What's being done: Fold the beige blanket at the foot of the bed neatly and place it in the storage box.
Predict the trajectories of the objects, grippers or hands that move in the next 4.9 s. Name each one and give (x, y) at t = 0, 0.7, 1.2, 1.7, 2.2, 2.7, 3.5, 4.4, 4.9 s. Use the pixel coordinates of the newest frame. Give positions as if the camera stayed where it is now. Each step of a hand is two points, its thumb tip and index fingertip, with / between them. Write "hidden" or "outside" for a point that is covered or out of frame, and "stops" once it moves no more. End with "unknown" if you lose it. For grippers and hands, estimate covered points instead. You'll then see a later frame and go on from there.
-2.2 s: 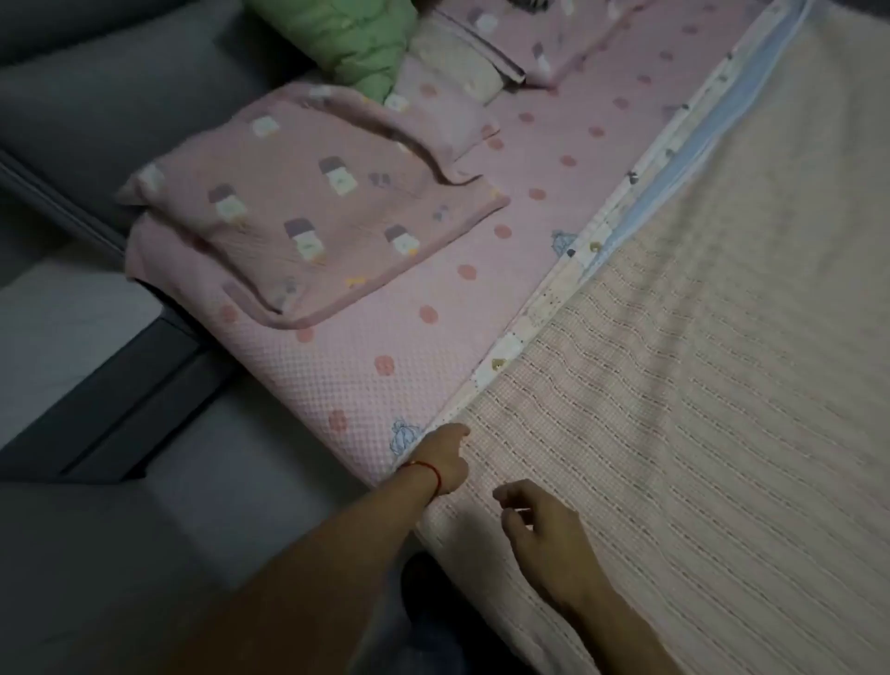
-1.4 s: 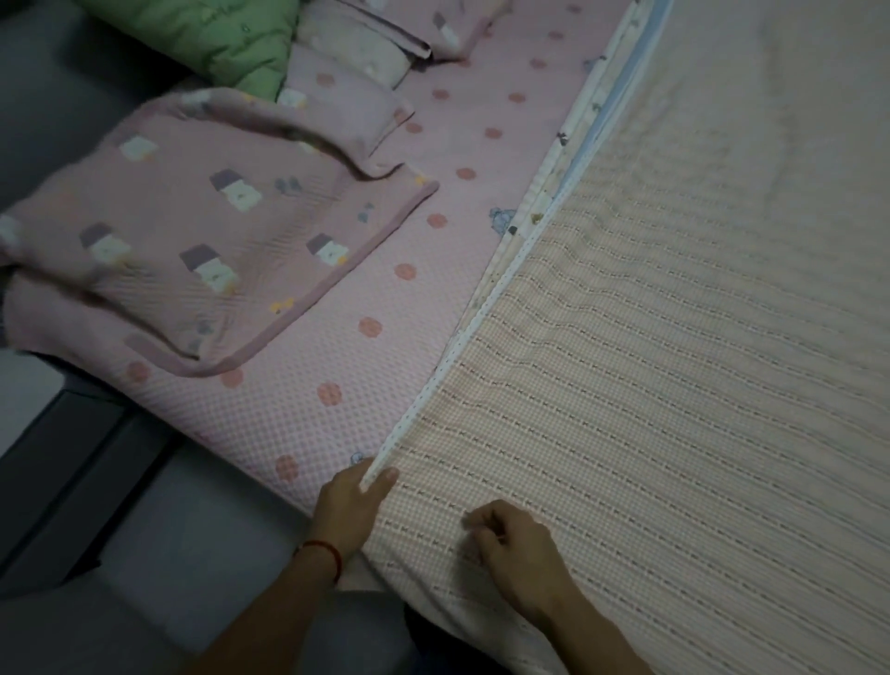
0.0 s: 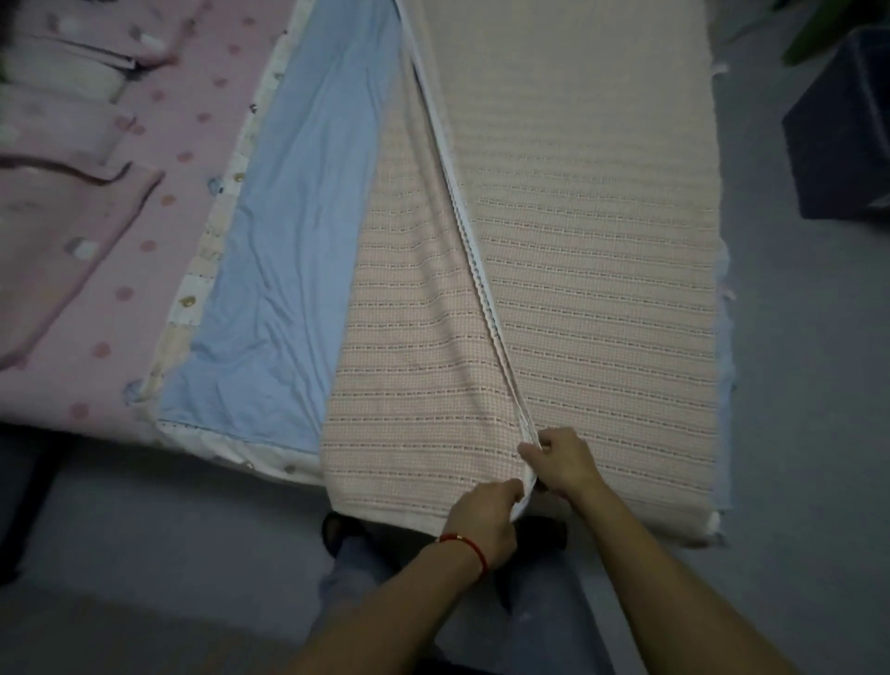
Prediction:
beige striped blanket: (542, 237) (524, 94) (524, 94) (524, 94) (524, 94) (524, 94) (524, 94) (524, 94) outside
left hand: (503, 522)/(511, 509) (599, 421)/(593, 389) outside outside outside outside outside outside outside
right hand: (525, 449)/(536, 473) (727, 405)/(704, 408) outside outside outside outside outside outside outside

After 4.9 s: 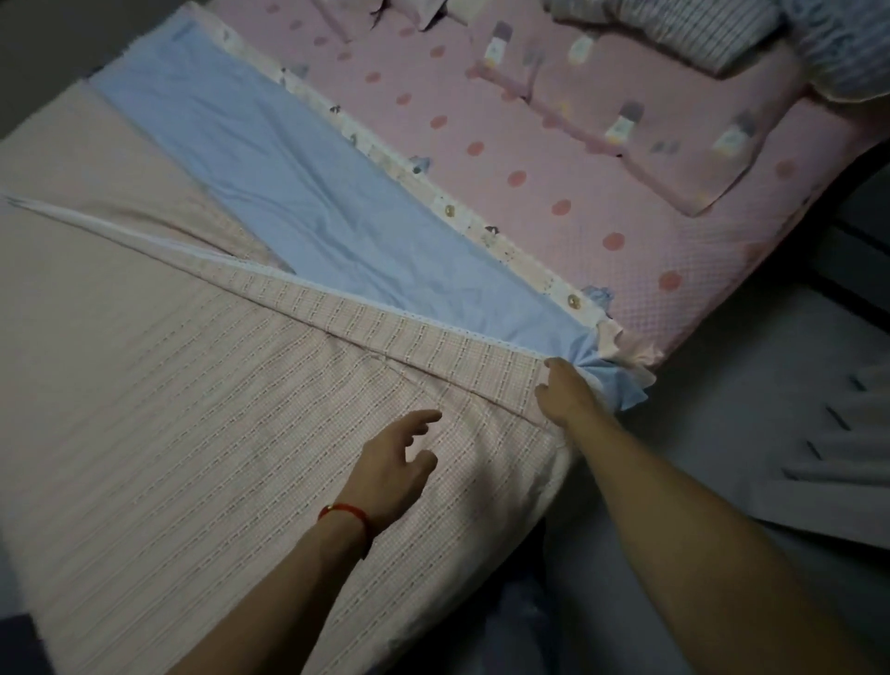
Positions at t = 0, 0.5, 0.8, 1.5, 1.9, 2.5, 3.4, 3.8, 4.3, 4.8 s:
beige striped blanket: (222, 404) (223, 389) (188, 419) (271, 421) (300, 412) (222, 414) (149, 512) (148, 494) (162, 493) (152, 544)
left hand: (427, 450)/(438, 408) (412, 462)/(423, 435) (366, 522)/(385, 494) (428, 491)/(439, 482) (474, 440)/(473, 416) (401, 501)/(403, 505) outside outside (207, 528)/(208, 535) (170, 567)/(184, 552)
right hand: (539, 382)/(550, 360) (553, 394)/(545, 389) (546, 488)/(535, 470) (520, 450)/(529, 439) (544, 453)/(540, 452) (507, 548)/(517, 558) outside outside outside outside

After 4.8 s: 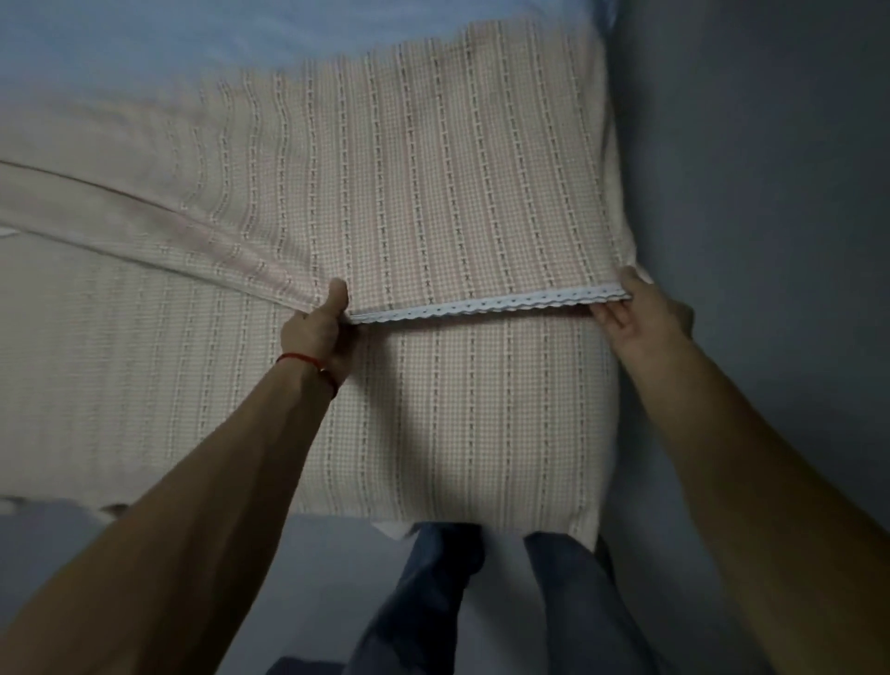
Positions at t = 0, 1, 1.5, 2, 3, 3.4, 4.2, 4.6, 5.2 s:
beige striped blanket: (306, 264) (329, 302) (270, 307) (245, 304) (172, 310) (173, 310) (136, 305) (146, 310) (138, 307)
left hand: (347, 284)/(346, 293) (361, 490)/(362, 484) (249, 461)/(262, 467) (167, 505)/(186, 497) (69, 403)/(74, 403) (66, 403)/(84, 386) outside outside outside

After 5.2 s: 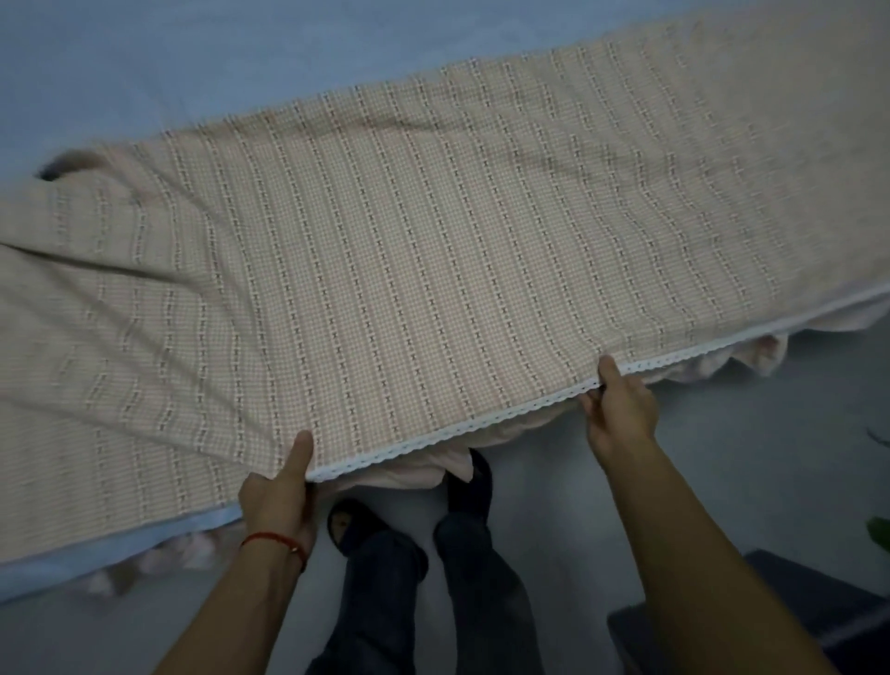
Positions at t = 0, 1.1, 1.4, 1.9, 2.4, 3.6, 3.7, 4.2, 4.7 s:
beige striped blanket: (417, 264) (312, 300) (312, 300) (312, 300) (260, 317) (227, 334) (219, 335) (229, 345) (272, 337)
left hand: (308, 432)/(298, 430) (99, 437)/(22, 400) (98, 456)/(53, 394) (52, 471)/(62, 392) outside outside outside outside outside
right hand: (599, 361)/(595, 359) (278, 408)/(266, 342) (278, 404)/(270, 342) (274, 405)/(275, 346) outside outside outside outside outside

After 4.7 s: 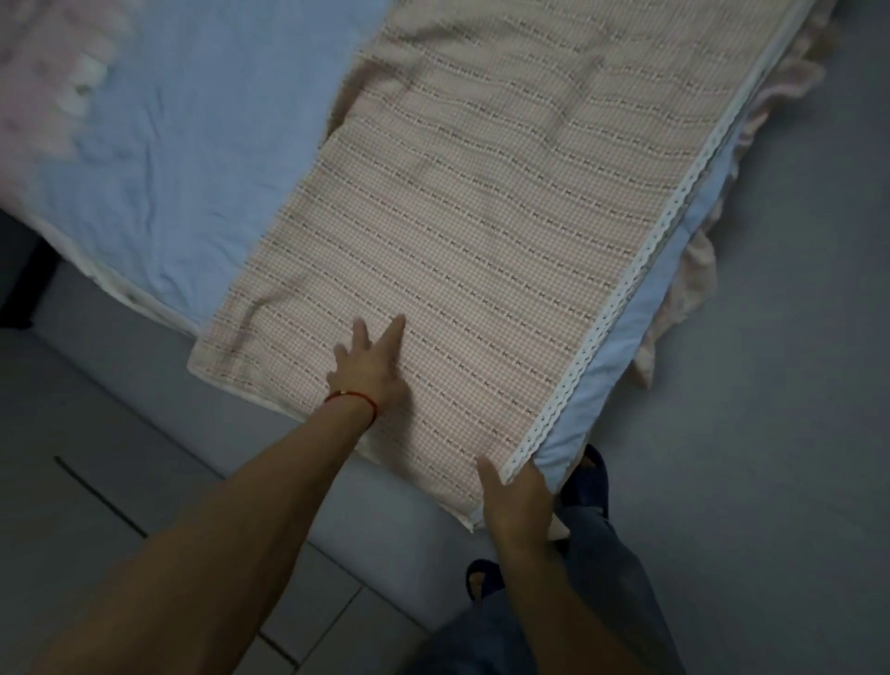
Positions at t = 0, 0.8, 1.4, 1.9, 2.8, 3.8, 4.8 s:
beige striped blanket: (521, 195) (540, 206) (519, 193) (531, 125) (516, 92) (535, 75) (599, 29)
left hand: (401, 381)/(398, 316) (349, 365)/(372, 330) (137, 357)/(121, 369) (120, 410)/(107, 383) outside (61, 379)/(91, 373) (188, 81)/(203, 81)
right hand: (488, 452)/(504, 442) (479, 438)/(526, 450) (447, 538)/(469, 538) (455, 558)/(474, 566) (492, 590)/(515, 594) (503, 625)/(484, 668) (675, 290)/(663, 286)

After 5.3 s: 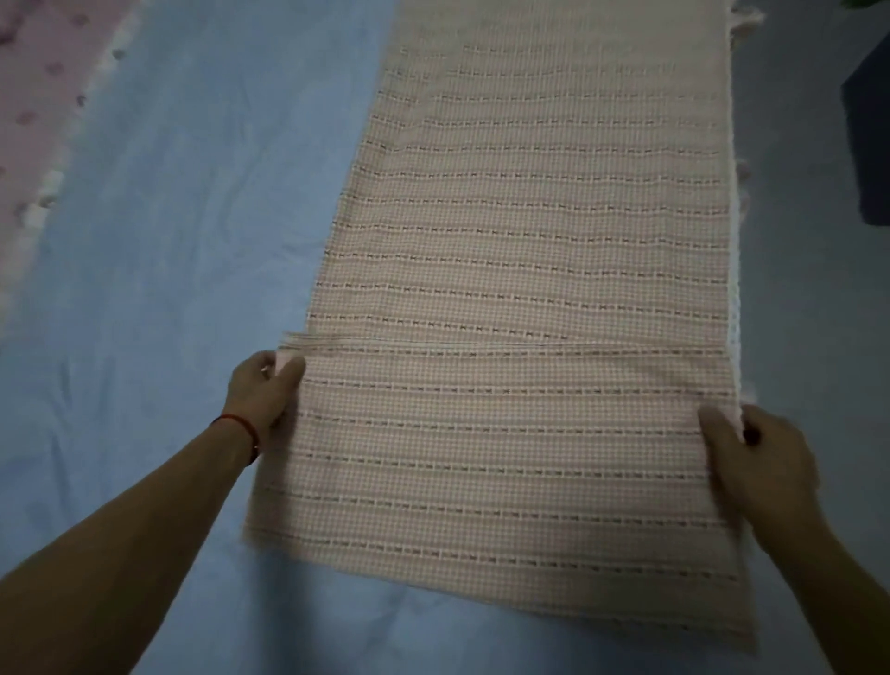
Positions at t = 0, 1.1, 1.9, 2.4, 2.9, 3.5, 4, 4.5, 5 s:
beige striped blanket: (528, 278) (520, 283) (520, 266) (557, 105) (549, 120) (543, 115) (534, 129) stops
left hand: (300, 358)/(297, 368) (283, 438)/(267, 482) (245, 511)/(257, 476) (218, 159)/(220, 145) (361, 181)/(359, 217) (347, 223)/(325, 248) (488, 151)/(462, 121) stops
right hand: (709, 403)/(711, 438) (705, 578)/(719, 601) (754, 642)/(754, 615) outside (722, 209)/(731, 218) (699, 283)/(735, 290) (614, 172)/(626, 131) (611, 182)/(621, 140) (604, 186)/(614, 149)

